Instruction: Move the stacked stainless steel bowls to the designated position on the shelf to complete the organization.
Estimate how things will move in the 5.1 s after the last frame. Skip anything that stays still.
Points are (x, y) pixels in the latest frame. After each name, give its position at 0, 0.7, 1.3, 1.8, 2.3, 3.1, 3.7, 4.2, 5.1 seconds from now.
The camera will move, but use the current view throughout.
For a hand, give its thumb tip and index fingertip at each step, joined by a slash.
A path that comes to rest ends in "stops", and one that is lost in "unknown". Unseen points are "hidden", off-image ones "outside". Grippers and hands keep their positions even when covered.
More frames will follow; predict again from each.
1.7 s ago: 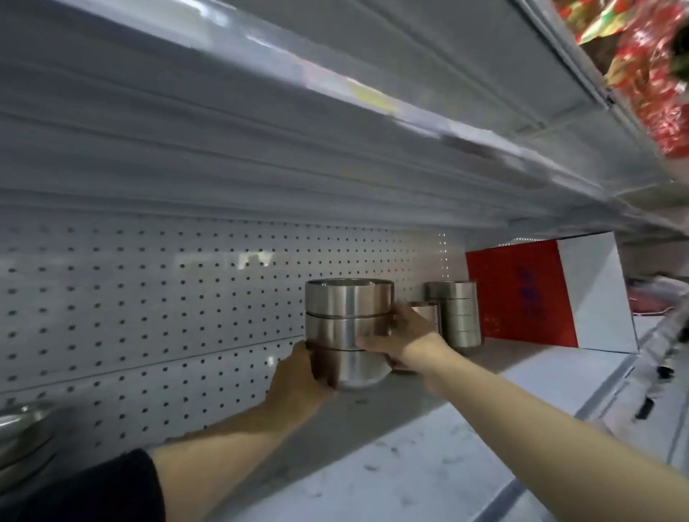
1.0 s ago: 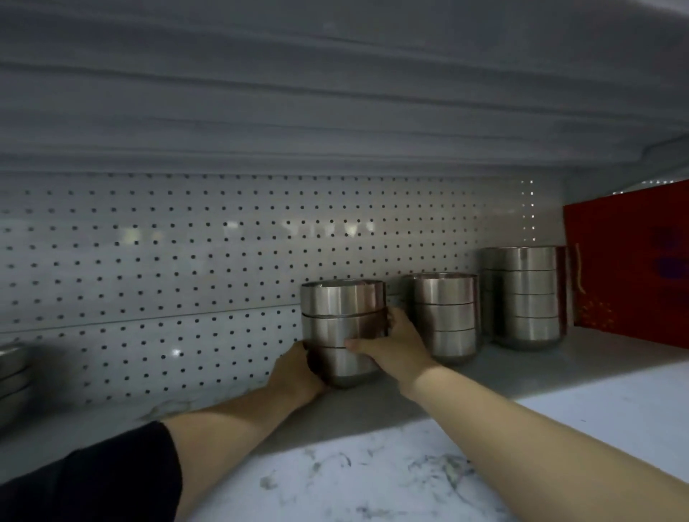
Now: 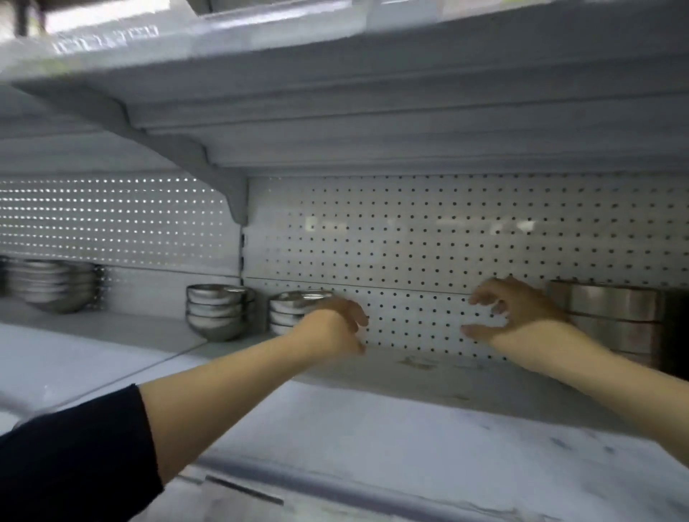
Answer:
stack of four rounded steel bowls: (56, 285) (56, 285) (56, 285) (59, 286) (61, 278) (212, 293) (445, 308) (467, 326) (478, 332)
left hand: (363, 343)/(366, 321) outside outside (41, 305)/(51, 290) (45, 298)/(48, 280) (192, 337)/(196, 301) (424, 343)/(422, 316) (458, 350)/(450, 325) (467, 365)/(459, 331)
right hand: (454, 327)/(464, 302) outside/(23, 289) (16, 277)/(57, 262) (37, 294)/(71, 272) (41, 286)/(79, 267) (174, 307)/(228, 271) (436, 322)/(474, 288) (470, 343)/(487, 309) (478, 331)/(491, 317)

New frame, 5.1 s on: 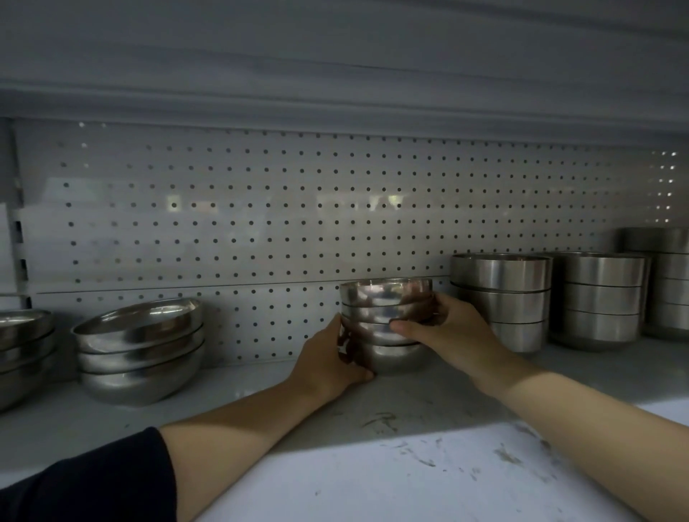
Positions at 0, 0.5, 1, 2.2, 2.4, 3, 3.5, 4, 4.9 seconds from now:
left hand: (378, 366)/(365, 325) (380, 368)/(365, 327) (379, 367)/(365, 331) outside unknown
right hand: (390, 326)/(400, 306) (394, 319)/(403, 308) (396, 298)/(414, 290) outside unknown

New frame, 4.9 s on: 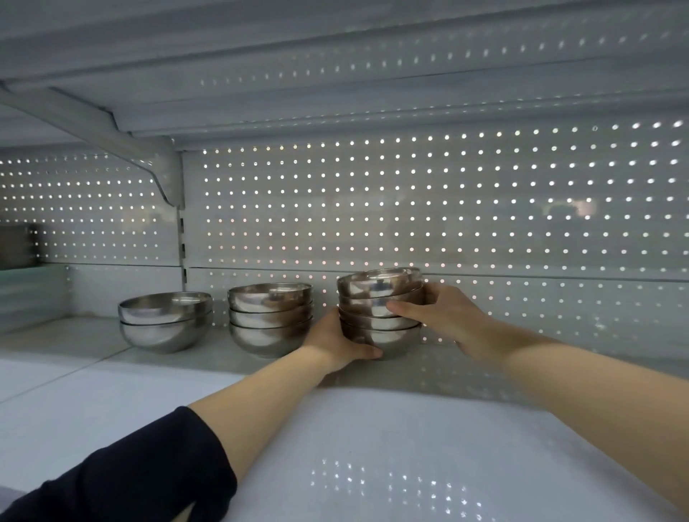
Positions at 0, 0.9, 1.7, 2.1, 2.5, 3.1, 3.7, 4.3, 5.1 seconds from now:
stack of four rounded steel bowls: (380, 313) (380, 312) (449, 300) outside hidden outside outside outside outside
left hand: (381, 353)/(363, 315) (372, 361)/(359, 333) (422, 340)/(418, 331) outside unknown
right hand: (386, 304)/(395, 300) (384, 335)/(393, 308) (460, 312)/(470, 286) outside unknown

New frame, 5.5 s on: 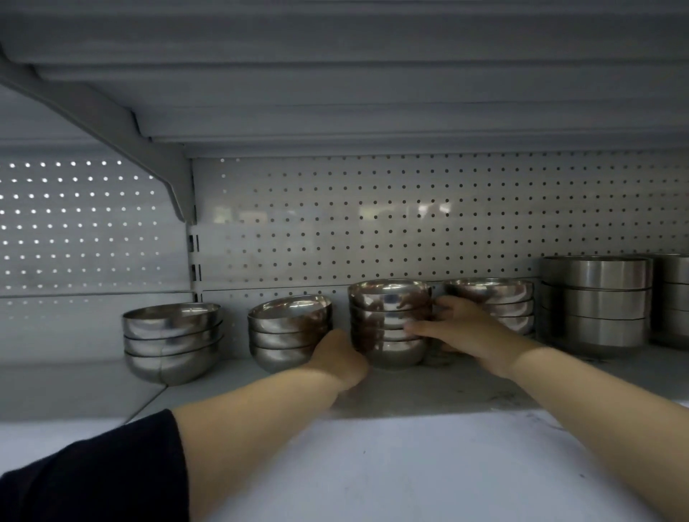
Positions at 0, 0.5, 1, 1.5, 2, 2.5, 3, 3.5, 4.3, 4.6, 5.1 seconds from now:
left hand: (359, 357)/(356, 353) (260, 358)/(249, 335) (268, 368)/(276, 358) (260, 361)/(273, 353) (261, 366)/(272, 359) (127, 368)/(114, 326) (145, 363)/(150, 364) (138, 364)/(148, 357) (108, 371)/(124, 333) outside outside
right hand: (402, 327)/(409, 310) (278, 320)/(317, 263) (277, 339)/(311, 304) (288, 327)/(316, 305) (285, 322)/(322, 298) (135, 338)/(207, 305) (147, 343)/(187, 308) (148, 345)/(171, 314) (120, 337)/(157, 289) outside outside

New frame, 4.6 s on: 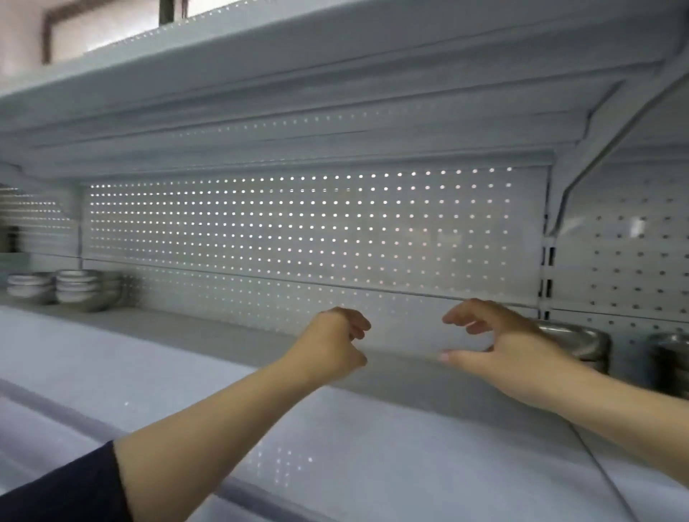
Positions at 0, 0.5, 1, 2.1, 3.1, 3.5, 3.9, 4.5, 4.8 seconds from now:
stack of three rounded steel bowls: (82, 290) (82, 290) (82, 290) (83, 285) (151, 289) (290, 310) (410, 332) (422, 340) (420, 341)
left hand: (362, 355)/(369, 322) (65, 349)/(92, 321) (12, 313)/(33, 293) (82, 304)/(73, 292) (150, 314)/(168, 296) (284, 338)/(296, 321) (389, 352)/(396, 345) (404, 360)/(410, 352) (402, 370)/(399, 359)
right hand: (433, 355)/(438, 322) (118, 330)/(133, 309) (70, 293)/(85, 280) (77, 287)/(98, 274) (133, 290)/(185, 267) (276, 313)/(313, 287) (400, 337)/(460, 297) (421, 348)/(446, 331) (420, 323)/(457, 324)

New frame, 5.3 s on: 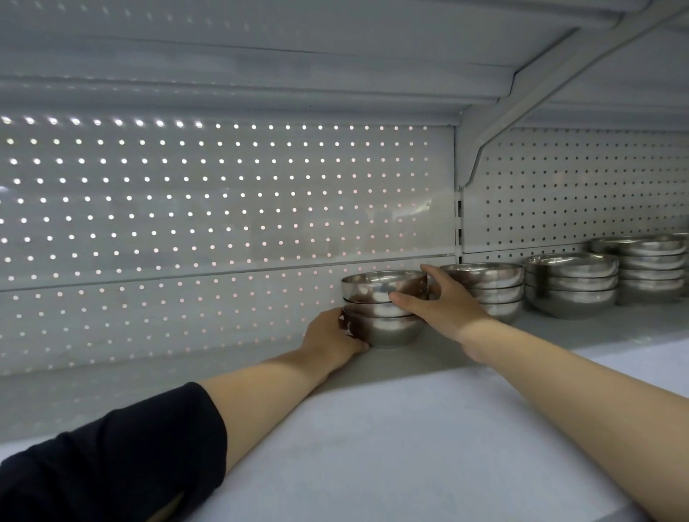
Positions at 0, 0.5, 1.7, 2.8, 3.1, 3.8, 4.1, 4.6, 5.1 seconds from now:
stack of two rounded steel bowls: outside outside outside outside outside (271, 317) (280, 323) (277, 325) (270, 326)
left hand: (365, 343)/(360, 326) (363, 343)/(362, 327) outside outside outside (244, 351)/(249, 341) (252, 362)/(257, 347) (242, 357)/(250, 347) (209, 350)/(224, 322)
right hand: (389, 291)/(418, 259) (389, 293)/(420, 262) outside outside outside (262, 307)/(300, 295) (278, 312)/(309, 299) (275, 316)/(307, 295) (285, 334)/(309, 307)

